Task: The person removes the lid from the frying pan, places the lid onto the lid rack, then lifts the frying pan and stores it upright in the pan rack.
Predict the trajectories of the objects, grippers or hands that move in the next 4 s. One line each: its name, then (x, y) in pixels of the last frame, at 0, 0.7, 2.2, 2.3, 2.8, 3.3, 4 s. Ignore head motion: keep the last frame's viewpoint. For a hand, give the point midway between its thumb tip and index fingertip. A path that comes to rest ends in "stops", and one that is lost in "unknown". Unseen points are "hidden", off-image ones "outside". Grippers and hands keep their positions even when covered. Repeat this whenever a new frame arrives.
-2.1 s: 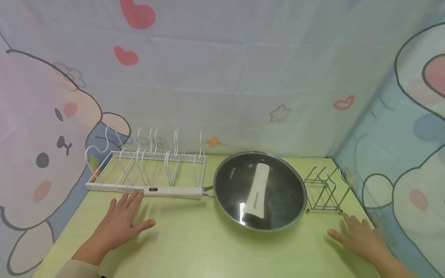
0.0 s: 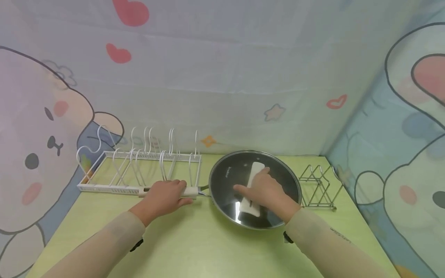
glass lid with cream handle: (255, 189) (255, 189) (256, 189) (256, 189) (256, 189) (256, 189) (263, 182)
right hand: (250, 175) (254, 177) (258, 179) (258, 178) (258, 178) (258, 178) (265, 173)

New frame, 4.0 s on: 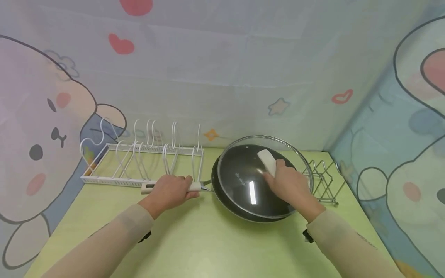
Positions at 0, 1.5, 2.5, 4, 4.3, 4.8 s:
glass lid with cream handle: (265, 177) (306, 164) (327, 161) (344, 159) (354, 155) (379, 148)
left hand: (192, 189) (194, 189) (196, 191) (212, 195) (228, 198) (263, 194)
right hand: (267, 168) (302, 163) (321, 163) (337, 160) (346, 157) (369, 154)

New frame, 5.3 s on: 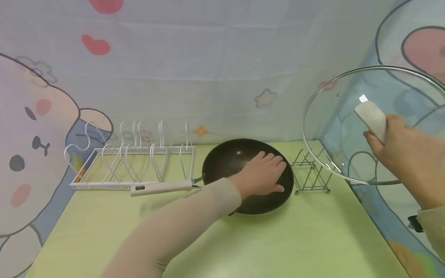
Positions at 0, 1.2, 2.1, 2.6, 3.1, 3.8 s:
glass lid with cream handle: (378, 126) (370, 132) (370, 137) (353, 142) (338, 145) (339, 146)
left hand: (278, 175) (306, 180) (306, 177) (306, 177) (304, 176) (303, 176)
right hand: (368, 132) (354, 138) (354, 141) (334, 147) (321, 147) (320, 150)

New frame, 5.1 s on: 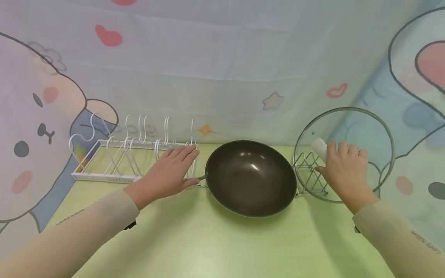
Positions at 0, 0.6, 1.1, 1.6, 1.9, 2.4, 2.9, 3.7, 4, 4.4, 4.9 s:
left hand: (199, 165) (176, 169) (175, 175) (176, 181) (175, 182) (175, 185) (175, 187) stops
right hand: (316, 155) (297, 158) (286, 169) (277, 181) (275, 185) (274, 188) (272, 190) (273, 193) stops

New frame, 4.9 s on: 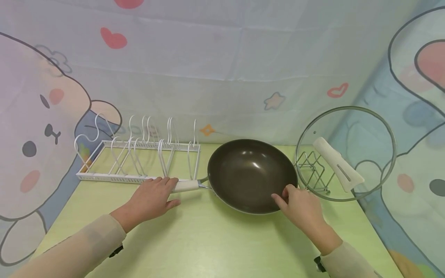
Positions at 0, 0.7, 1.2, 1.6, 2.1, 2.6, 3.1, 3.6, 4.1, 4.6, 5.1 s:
frying pan with cream handle: (252, 176) (252, 176) (252, 175) (252, 172) (248, 164) (243, 160) (239, 160) (236, 161) stops
left hand: (179, 188) (178, 188) (178, 189) (180, 188) (185, 193) (204, 209) (226, 225) (241, 215) (248, 201) (248, 196) (248, 196)
right hand: (275, 194) (271, 197) (269, 206) (270, 200) (272, 187) (274, 172) (272, 166) (269, 173) (261, 205) (255, 230) (245, 231)

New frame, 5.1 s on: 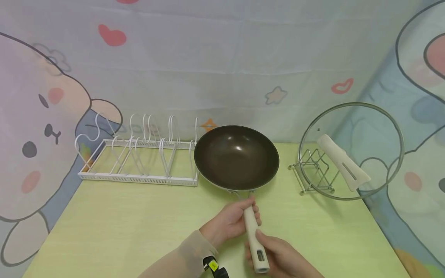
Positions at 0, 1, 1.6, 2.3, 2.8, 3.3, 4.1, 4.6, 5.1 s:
frying pan with cream handle: (236, 158) (237, 159) (236, 159) (237, 159) (237, 159) (237, 159) (240, 158) (241, 156) (234, 141)
right hand: (248, 231) (242, 218) (242, 221) (242, 221) (242, 223) (241, 225) (243, 224) (246, 225) (246, 229)

